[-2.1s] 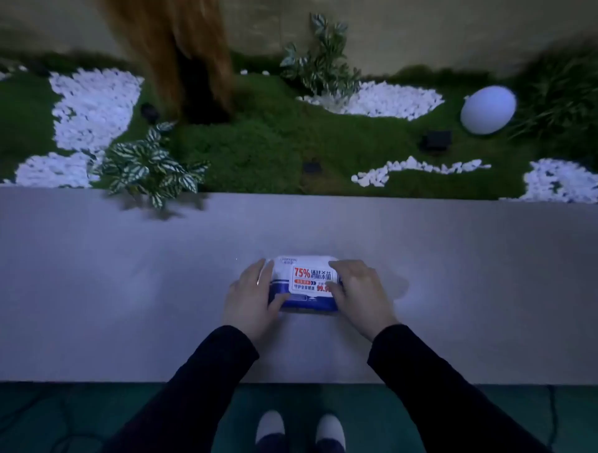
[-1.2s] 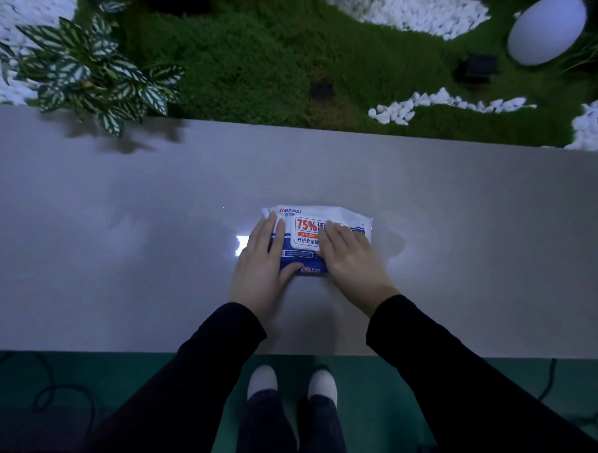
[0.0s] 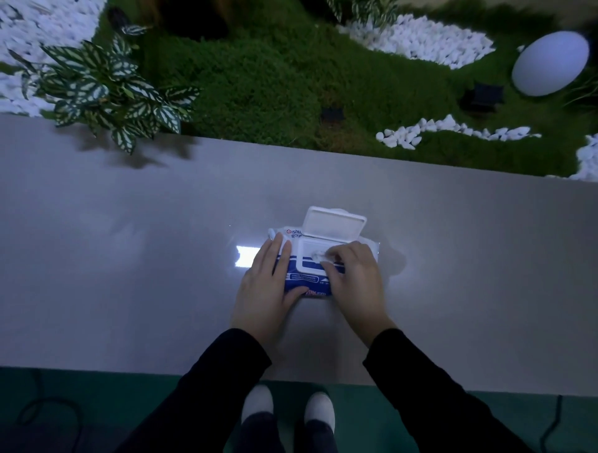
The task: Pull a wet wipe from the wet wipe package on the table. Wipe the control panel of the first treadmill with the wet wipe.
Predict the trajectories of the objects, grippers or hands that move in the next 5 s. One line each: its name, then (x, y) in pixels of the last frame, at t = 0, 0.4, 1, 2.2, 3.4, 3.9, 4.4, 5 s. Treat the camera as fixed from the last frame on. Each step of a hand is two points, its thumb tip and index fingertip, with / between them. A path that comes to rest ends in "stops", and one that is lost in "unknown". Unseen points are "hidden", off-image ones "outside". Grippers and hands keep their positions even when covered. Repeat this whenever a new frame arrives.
blue and white wet wipe package: (320, 264) (321, 263) (320, 264) (328, 267) (326, 278) (326, 278) (326, 278) hidden
white wet wipe: (321, 258) (322, 257) (363, 271) (387, 330) hidden hidden hidden hidden
left hand: (307, 284)/(287, 240) (307, 284)/(285, 241) (312, 285)/(286, 238) (328, 292)/(319, 258) unknown
right hand: (327, 264)/(329, 257) (321, 252)/(326, 256) (376, 234)/(380, 237) (396, 278)/(409, 286) unknown

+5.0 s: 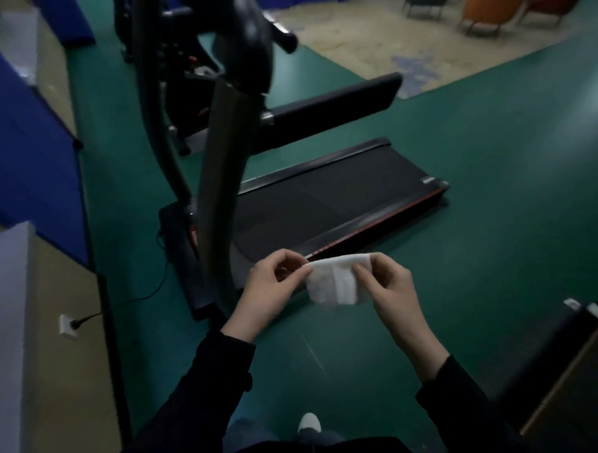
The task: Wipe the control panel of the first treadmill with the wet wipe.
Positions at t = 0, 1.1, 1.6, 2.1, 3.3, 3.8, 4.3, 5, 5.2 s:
white wet wipe: (335, 278) (495, 191) (524, 152) (510, 118) (360, 58) outside outside outside outside
left hand: (310, 269)/(308, 269) (432, 194)/(424, 186) (458, 167)/(442, 165) (457, 144)/(440, 146) (351, 91)/(340, 100) (310, 26)/(301, 38) outside outside outside
right hand: (354, 266)/(350, 270) (506, 184)/(505, 191) (529, 145)/(533, 149) (513, 111)/(515, 115) (356, 52)/(360, 52) outside outside outside outside

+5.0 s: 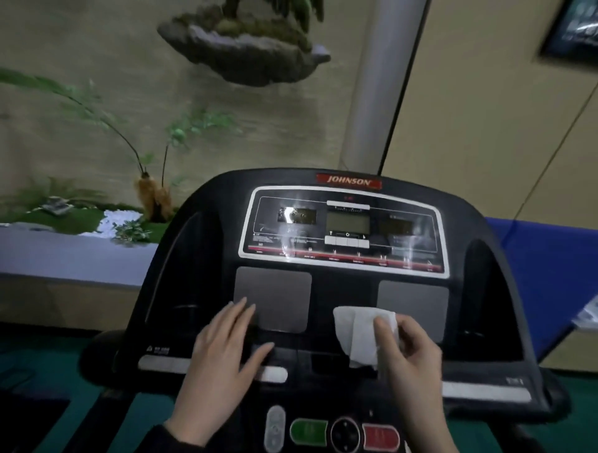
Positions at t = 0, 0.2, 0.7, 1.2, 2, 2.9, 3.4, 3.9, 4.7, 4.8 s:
white wet wipe: (362, 333) (372, 288) (335, 228) (340, 229) (340, 221) (299, 210) (300, 224) (335, 235) (333, 231) (337, 235)
left hand: (270, 345)/(255, 301) (275, 300)/(240, 257) (272, 278)/(237, 235) (270, 276)/(239, 240) (269, 276)/(239, 239) (267, 276)/(237, 242) (269, 277)/(236, 240) (269, 278)/(236, 239) (301, 293)/(255, 251) (304, 294)/(256, 251)
right hand: (377, 320)/(371, 334) (386, 275)/(385, 294) (329, 245)/(328, 238) (342, 234)/(340, 227) (336, 227)/(340, 219) (298, 217)/(301, 209) (300, 233)/(302, 225) (333, 244)/(335, 237) (334, 238)/(335, 231) (337, 241)/(338, 235)

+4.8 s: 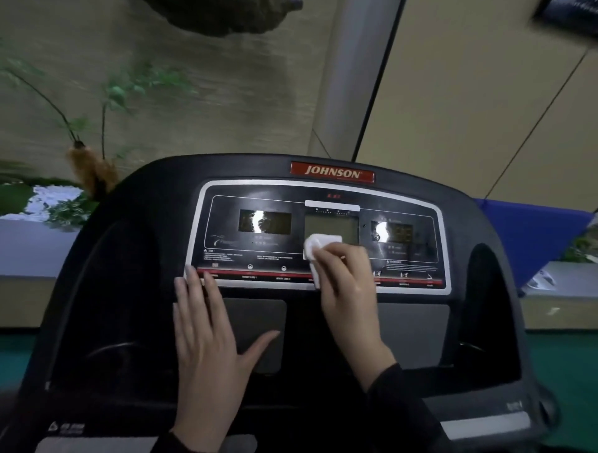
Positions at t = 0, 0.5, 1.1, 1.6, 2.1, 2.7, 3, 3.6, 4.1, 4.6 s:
white wet wipe: (319, 249) (373, 249) (330, 225) (418, 261) (423, 244) (378, 213) (410, 224) (312, 257) (315, 258) (189, 339)
left hand: (277, 332)/(209, 276) (341, 348)/(279, 293) (340, 347)/(280, 290) (353, 345)/(288, 289) (364, 340)/(299, 290) (365, 342)/(301, 290) (363, 341)/(302, 289) (315, 337)/(247, 287) (287, 357)/(239, 295) (159, 408)/(119, 359)
right hand: (319, 259)/(320, 249) (374, 260)/(373, 250) (338, 238)/(335, 228) (419, 275)/(420, 263) (425, 258)/(424, 248) (382, 228)/(380, 216) (410, 236)/(409, 225) (320, 273)/(315, 259) (318, 271)/(316, 260) (195, 346)/(187, 337)

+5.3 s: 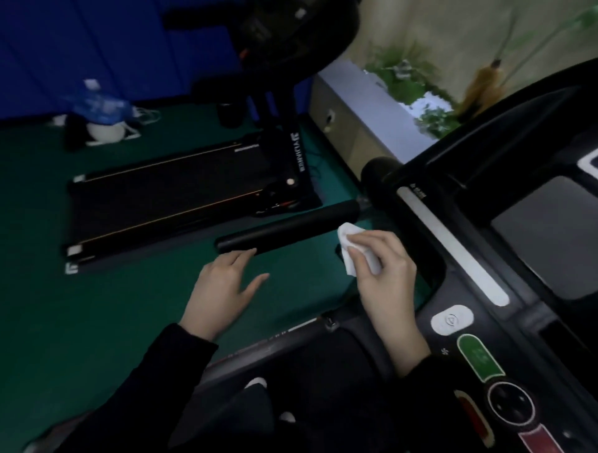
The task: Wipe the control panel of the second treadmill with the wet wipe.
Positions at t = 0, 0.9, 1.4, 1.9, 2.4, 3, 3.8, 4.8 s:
white wet wipe: (353, 247) (112, 292) (0, 289) (27, 244) (87, 178) (93, 144) (107, 93) (161, 69)
left hand: (267, 276)/(254, 248) (23, 347)/(12, 332) outside outside (36, 206)/(23, 202) (47, 159)/(41, 155) (81, 106)/(79, 103) (137, 73)/(138, 70)
right hand: (354, 248)/(348, 240) (114, 293)/(104, 291) (3, 290)/outside (29, 244)/(19, 244) (88, 179)/(80, 177) (95, 145)/(90, 143) (109, 96)/(104, 90) (162, 71)/(160, 67)

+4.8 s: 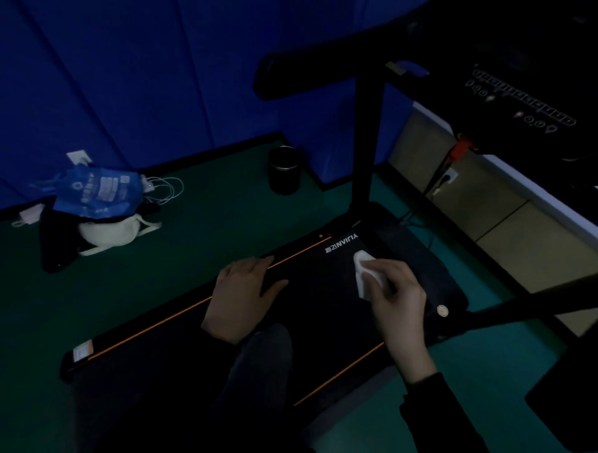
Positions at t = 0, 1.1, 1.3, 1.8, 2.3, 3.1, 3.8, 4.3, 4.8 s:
white wet wipe: (365, 272) (464, 97) (512, 73) (580, 50) (582, 13) outside outside outside outside
left hand: (284, 281)/(271, 256) (405, 91)/(400, 84) (447, 75)/(440, 69) (505, 40)/(500, 34) (533, 8)/(535, 1) (562, 14)/outside (559, 25)/outside stops
right hand: (368, 277)/(363, 267) (467, 102)/(466, 91) (514, 82)/(513, 69) (581, 56)/(582, 46) (580, 20)/(583, 8) outside outside outside outside

